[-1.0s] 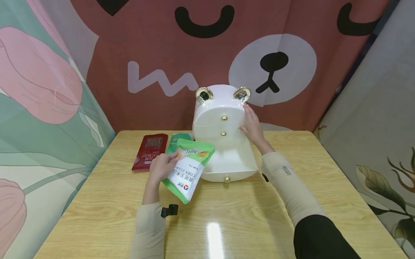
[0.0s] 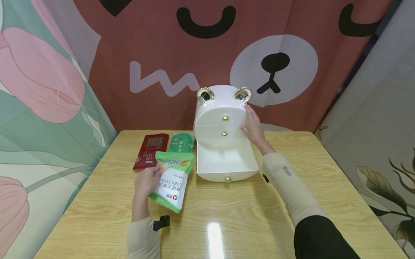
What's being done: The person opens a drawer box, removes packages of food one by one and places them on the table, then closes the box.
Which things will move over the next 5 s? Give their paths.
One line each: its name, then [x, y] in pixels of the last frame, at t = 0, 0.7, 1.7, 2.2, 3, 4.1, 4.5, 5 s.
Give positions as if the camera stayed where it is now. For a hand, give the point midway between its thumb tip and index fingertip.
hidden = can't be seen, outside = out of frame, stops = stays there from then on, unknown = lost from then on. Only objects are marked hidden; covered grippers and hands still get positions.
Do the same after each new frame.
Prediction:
green and white corn starch bag: [172, 180] [173, 191] [173, 193] [172, 192] stops
left hand: [162, 169] [166, 182] [170, 189] [168, 190] [167, 188] [178, 174] [190, 178] [201, 177]

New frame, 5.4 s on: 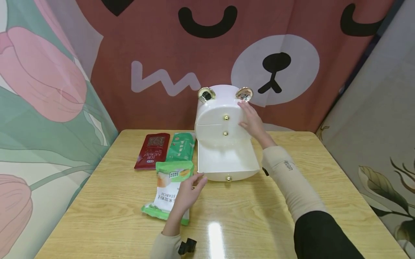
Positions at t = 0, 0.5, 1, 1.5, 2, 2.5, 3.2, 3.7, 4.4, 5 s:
left hand: [207, 176] [215, 177] [220, 177] [224, 177] [225, 179] [229, 180] [230, 177] [230, 173] stops

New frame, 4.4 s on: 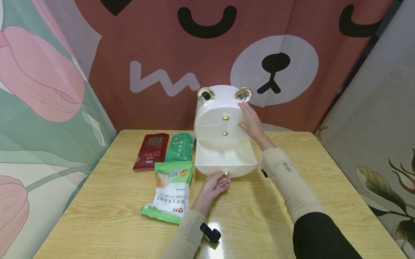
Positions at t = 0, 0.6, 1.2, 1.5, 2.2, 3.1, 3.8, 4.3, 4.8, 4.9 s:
white drawer with gold knob: [226, 161] [226, 160] [224, 158] [224, 157] [224, 155] [224, 153] stops
left hand: [228, 173] [228, 172] [225, 169] [226, 168] [227, 164] [226, 160] [227, 158] stops

